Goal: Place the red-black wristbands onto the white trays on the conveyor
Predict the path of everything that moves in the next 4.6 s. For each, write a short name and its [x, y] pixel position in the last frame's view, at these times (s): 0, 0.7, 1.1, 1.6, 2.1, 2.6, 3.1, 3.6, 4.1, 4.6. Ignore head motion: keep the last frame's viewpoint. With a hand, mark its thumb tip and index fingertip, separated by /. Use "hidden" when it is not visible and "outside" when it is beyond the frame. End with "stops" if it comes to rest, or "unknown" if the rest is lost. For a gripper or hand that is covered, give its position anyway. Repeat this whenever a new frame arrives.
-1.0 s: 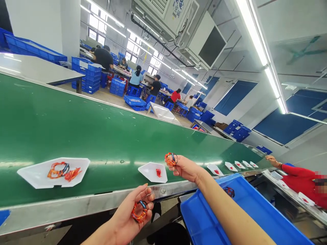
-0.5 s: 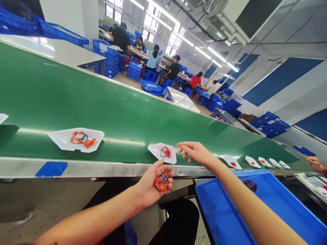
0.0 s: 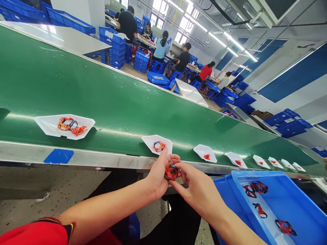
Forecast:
red-black wristband: [172, 173] [212, 147] stops
red-black wristband: hidden [254, 188] [251, 187] [297, 181] [264, 176] [249, 165] [216, 148] [211, 155] stops
red-black wristband: hidden [263, 207] [283, 209] [313, 213] [275, 200] [271, 193] [278, 191] [277, 187] [263, 159] [245, 149]
red-black wristband: hidden hidden hidden hidden hidden hidden hidden [242, 192] [242, 192] [231, 185]
left hand: [166, 147]/[178, 159] [173, 162]/[180, 173] [186, 175]/[187, 186] [216, 179]/[212, 172] [256, 183]/[264, 166] [242, 171]/[247, 159] [213, 154]/[215, 146] [273, 189]/[280, 183] [270, 161]/[255, 165] [249, 148]/[237, 152]
right hand: [171, 183]/[171, 172] [231, 147]/[228, 144] [248, 189]/[252, 186] [297, 179]/[274, 179] [264, 169]/[256, 189] [265, 164]/[244, 175] [272, 162]/[250, 162] [271, 158]/[257, 165] [250, 170]/[245, 180] [220, 190]/[216, 185]

